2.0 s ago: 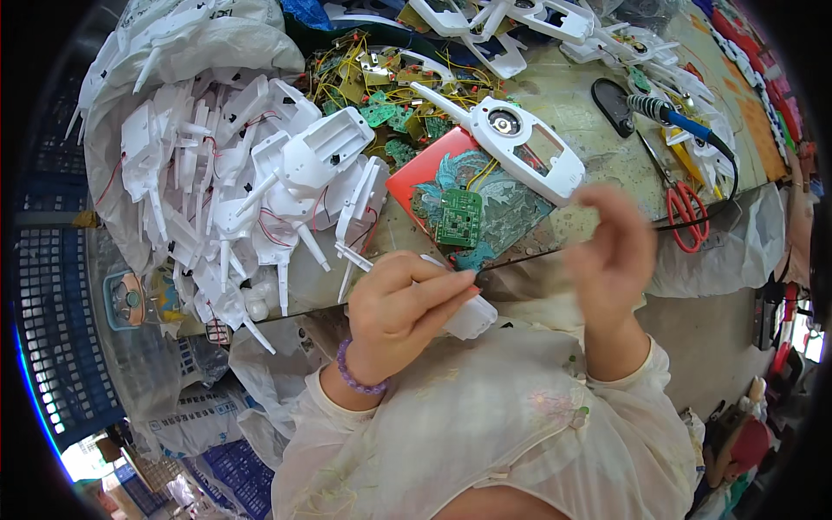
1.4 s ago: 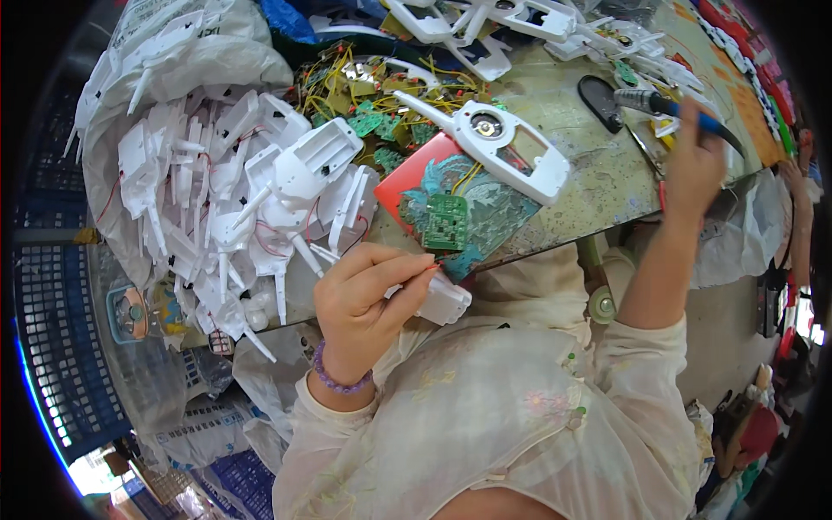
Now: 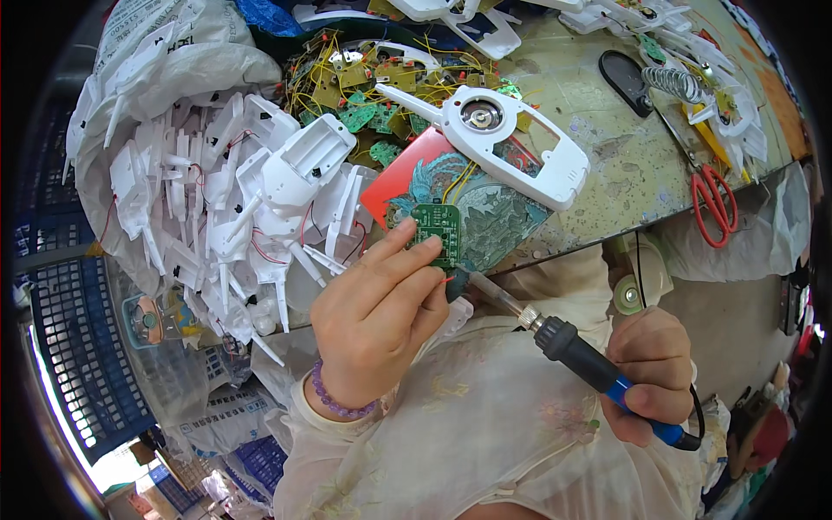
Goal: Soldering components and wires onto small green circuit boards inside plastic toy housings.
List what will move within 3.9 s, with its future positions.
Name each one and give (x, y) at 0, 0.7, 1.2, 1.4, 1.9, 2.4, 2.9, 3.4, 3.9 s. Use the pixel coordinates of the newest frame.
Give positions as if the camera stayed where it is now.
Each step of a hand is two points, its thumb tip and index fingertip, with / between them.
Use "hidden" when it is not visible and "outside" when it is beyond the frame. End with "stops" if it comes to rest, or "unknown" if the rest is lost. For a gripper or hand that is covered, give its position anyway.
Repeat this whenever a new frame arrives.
blue and black soldering iron: (575, 352) (578, 335) (607, 327) (610, 321) (577, 343) (575, 343) (576, 340) (589, 338) (582, 341)
right hand: (612, 455)/(632, 398) (658, 407)/(647, 361) (686, 396)/(674, 357) (691, 388)/(673, 348) (647, 413)/(642, 366) (643, 410)/(639, 369) (643, 412)/(638, 369) (654, 409)/(650, 365) (653, 411)/(641, 368)

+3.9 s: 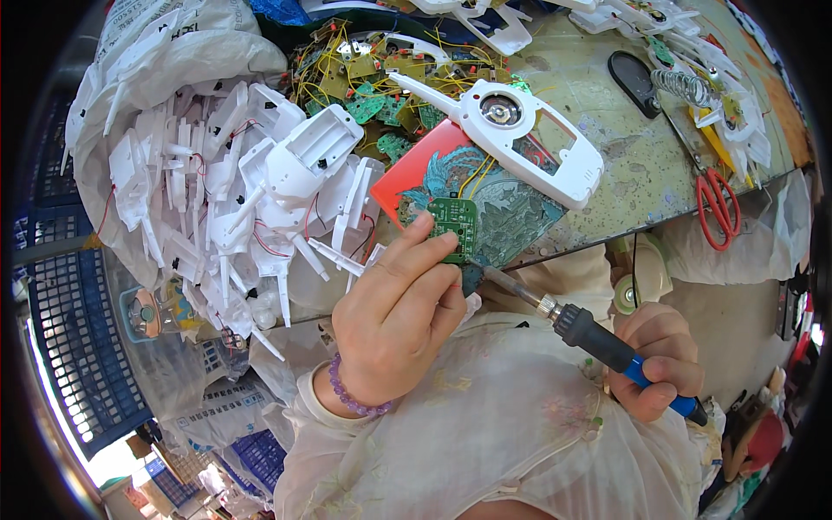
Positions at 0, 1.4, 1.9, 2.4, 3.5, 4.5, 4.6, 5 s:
blue and black soldering iron: (593, 338) (587, 338) (590, 339) (612, 330) (551, 205) (588, 223) (606, 236) (633, 273)
white toy back housing with red wire: (467, 304) hidden hidden (466, 301) (425, 290) (434, 297) (439, 299) (450, 308)
right hand: (658, 409)/(647, 366) (650, 408)/(645, 366) (657, 408)/(645, 368) (664, 402)/(662, 360) (580, 314)/(610, 258) (621, 331)/(640, 264) (658, 339)/(665, 265) (736, 314)/(699, 271)

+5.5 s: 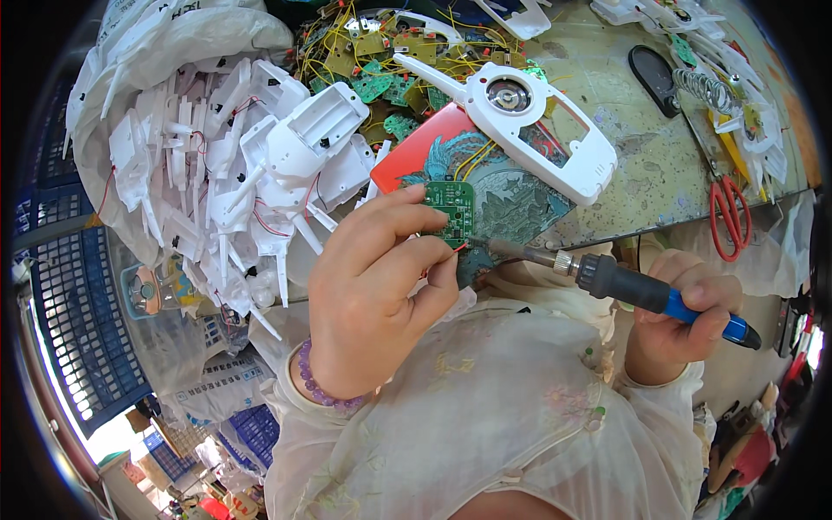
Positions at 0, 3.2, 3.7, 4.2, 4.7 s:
blue and black soldering iron: (624, 285) (616, 299) (611, 307) (613, 307) (796, 217)
right hand: (720, 335)/(687, 294) (708, 360)/(683, 316) (698, 370)/(672, 331) (703, 367)/(676, 330) (812, 307)/(802, 263)

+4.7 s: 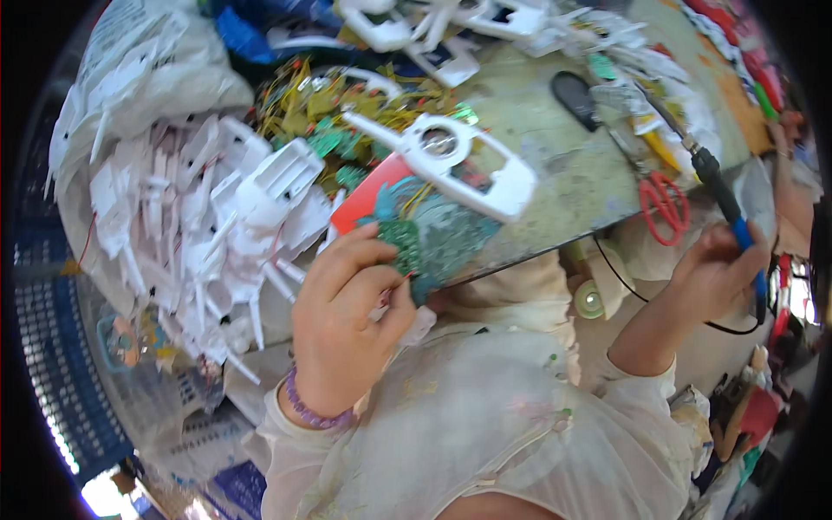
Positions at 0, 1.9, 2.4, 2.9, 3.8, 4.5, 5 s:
blue and black soldering iron: (716, 185) hidden (640, 124) stops
white toy front housing with speaker: (458, 161) outside (417, 114) (395, 76) (280, 300) (297, 366) hidden
small green circuit board: (399, 244) (423, 159) (418, 202) (389, 199) hidden hidden hidden
white toy back housing with red wire: (410, 318) (407, 281) (371, 226) (368, 241) (310, 290) (302, 373) hidden
left hand: (394, 287)/(390, 279) (412, 227)/(402, 210) (382, 249)/(342, 206) (391, 259)/(357, 212) (301, 351)/(268, 270) (290, 374)/(290, 367) (154, 284)/(157, 287)
right hand: (763, 257)/(743, 223) (608, 89)/outside (511, 155)/(455, 106) (472, 111)/(417, 83) (347, 334)/(327, 270) (391, 440)/(345, 435) (410, 412)/(381, 406)

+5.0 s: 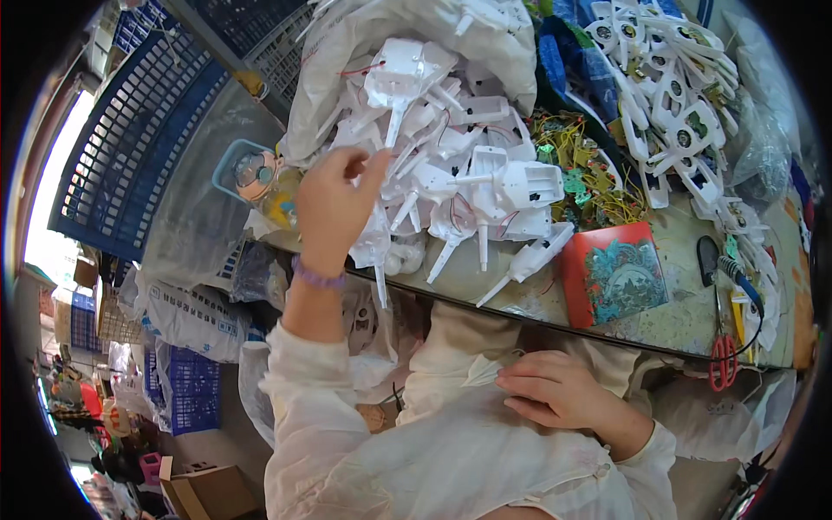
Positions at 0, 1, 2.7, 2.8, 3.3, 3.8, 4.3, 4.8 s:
white toy back housing with red wire: (400, 75) (548, 284) (542, 296) (550, 301) (573, 328) (580, 312) (574, 334) (579, 324)
white toy front housing with speaker: hidden hidden (699, 77) (686, 97) (631, 254) (637, 244) (649, 241) (651, 245)
small green circuit board: hidden hidden (654, 121) (616, 152) (601, 296) (621, 288) (645, 283) (624, 289)
left hand: (376, 157)/(363, 161) (536, 236)/(528, 227) (521, 275)/(521, 268) (526, 279)/(528, 270) (562, 307)/(573, 303) (549, 304)/(556, 294) (559, 311)/(567, 303) (576, 297)/(579, 285)
right hand: (510, 404)/(501, 384) (571, 368)/(571, 352) (719, 89)/(721, 83) (710, 110)/(711, 98) (649, 236)/(647, 226) (626, 324)/(623, 295) (652, 295)/(669, 263) (626, 304)/(637, 269)

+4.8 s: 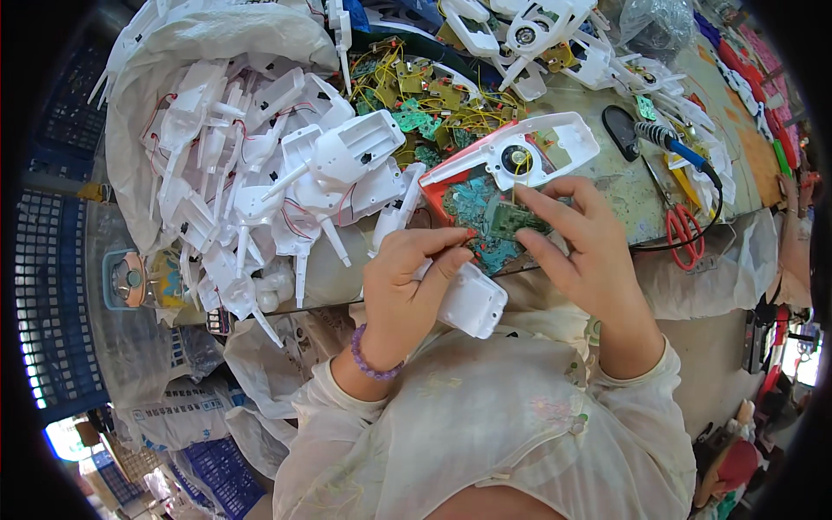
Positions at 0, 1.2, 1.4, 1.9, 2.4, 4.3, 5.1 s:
blue and black soldering iron: (675, 146) (675, 146) (675, 146) (675, 146) (675, 146) (686, 148) (649, 296)
white toy back housing with red wire: (465, 298) (470, 329) (456, 324) (471, 299) (476, 308) (462, 310) (467, 305)
white toy front housing with speaker: (530, 153) (530, 151) (530, 151) (487, 150) stops
small green circuit board: (517, 218) (512, 215) (512, 215) (508, 221) (506, 220) (492, 221) (492, 225)
left hand: (459, 254)/(457, 239) (474, 288)/(480, 270) (468, 282)/(470, 263) (474, 263)/(477, 245) (479, 277)/(483, 256) (475, 262)/(486, 247) (466, 270)/(480, 251)
right hand: (528, 235)/(524, 189) (502, 286)/(508, 269) (493, 309)/(501, 293) (523, 235)/(521, 197) (516, 278)/(524, 267) (677, 132)/(678, 131) (712, 331)/(688, 309)

